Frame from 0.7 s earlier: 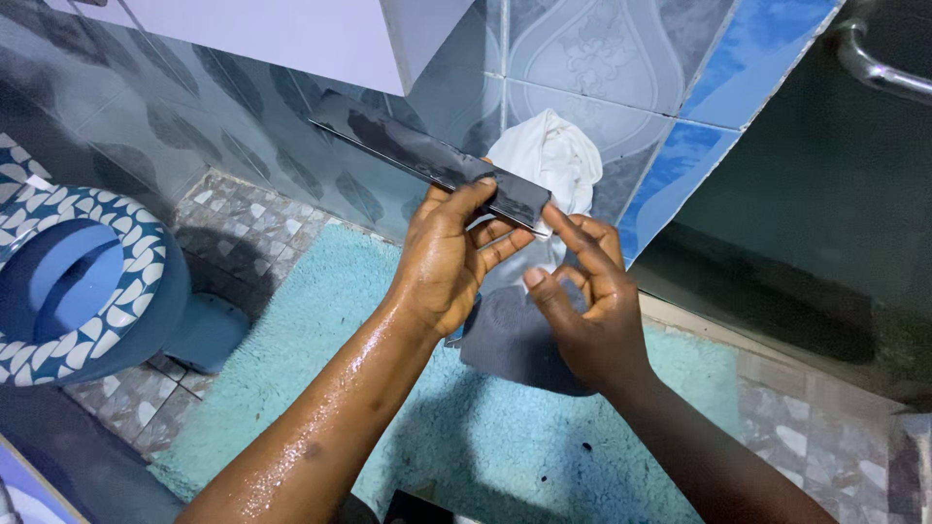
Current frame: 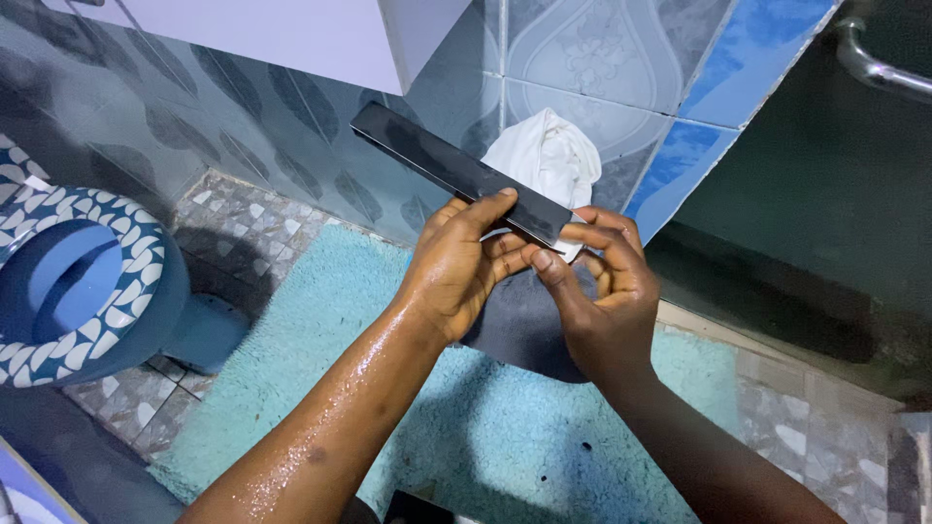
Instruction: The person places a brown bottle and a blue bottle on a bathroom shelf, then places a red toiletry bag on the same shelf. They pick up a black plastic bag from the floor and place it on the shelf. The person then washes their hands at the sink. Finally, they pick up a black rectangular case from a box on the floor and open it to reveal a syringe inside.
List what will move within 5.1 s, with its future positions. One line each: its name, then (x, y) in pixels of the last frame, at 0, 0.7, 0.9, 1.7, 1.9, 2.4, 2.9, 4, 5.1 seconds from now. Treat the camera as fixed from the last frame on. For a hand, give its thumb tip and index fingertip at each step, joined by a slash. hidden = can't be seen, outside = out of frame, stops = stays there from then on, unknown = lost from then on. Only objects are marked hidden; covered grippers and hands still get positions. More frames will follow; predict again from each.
long black dental kit box: (460, 172) (450, 164) (447, 166) (453, 157) (454, 154) (462, 180) (543, 246) (501, 313) (460, 370)
grey knitted cloth: (524, 327) (524, 330) (524, 331) (525, 333) (529, 333) (525, 361) hidden (546, 482) (612, 409)
brown bottle with turquoise label: hidden hidden hidden hidden hidden hidden hidden (486, 466) (506, 361)
black bottle cap: hidden hidden hidden hidden hidden hidden hidden (489, 404) (542, 287)
left hand: (502, 191)/(513, 198) (501, 195)/(514, 196) (500, 195)/(510, 197) (504, 196)/(519, 201) (511, 196)/(523, 203) (508, 217)/(508, 214) (530, 331)/(546, 280) (467, 357)/(532, 304) (489, 405)/(498, 408)
right hand: (541, 258)/(557, 237) (552, 257)/(591, 228) (558, 257)/(575, 235) (569, 257)/(586, 231) (570, 254)/(587, 233) (549, 280)/(547, 257) outside/(421, 517) (490, 452)/(491, 433) (602, 323)/(570, 311)

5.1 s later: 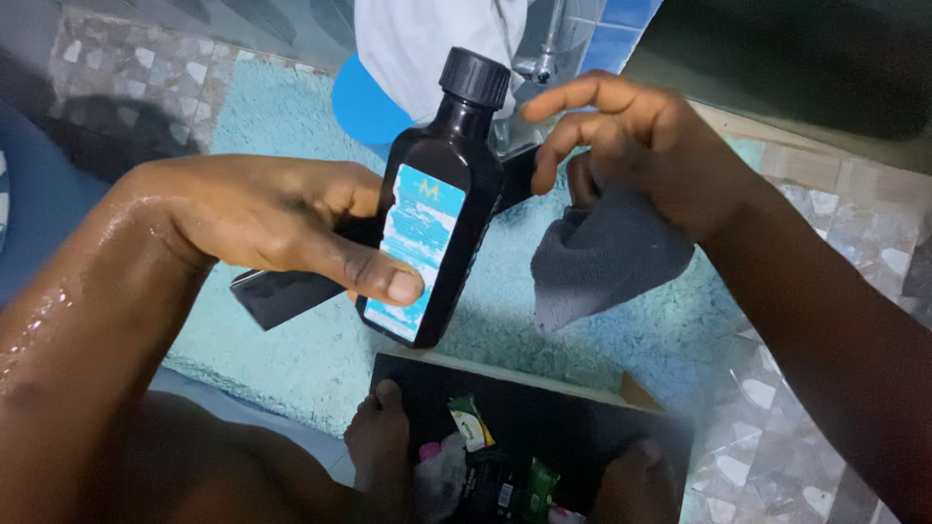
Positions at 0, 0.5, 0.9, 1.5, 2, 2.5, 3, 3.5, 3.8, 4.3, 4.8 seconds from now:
long black dental kit box: (357, 245) (283, 197) outside hidden hidden outside outside outside outside hidden hidden
grey knitted cloth: (604, 262) (583, 244) (516, 235) (444, 310) (374, 351) (569, 198) (647, 310) (573, 310) (548, 380) (498, 420) (473, 438)
brown bottle with turquoise label: (431, 218) (382, 209) outside hidden hidden outside (266, 50) (303, 42) outside outside outside
black bottle cap: (475, 77) (512, 66) outside hidden hidden hidden hidden hidden outside (396, 131) (366, 165)
left hand: (401, 296)/(435, 285) (381, 271)/(326, 247) (80, 129)/(189, 90) unknown
right hand: (588, 129)/(539, 118) (524, 80)/(494, 49) unknown

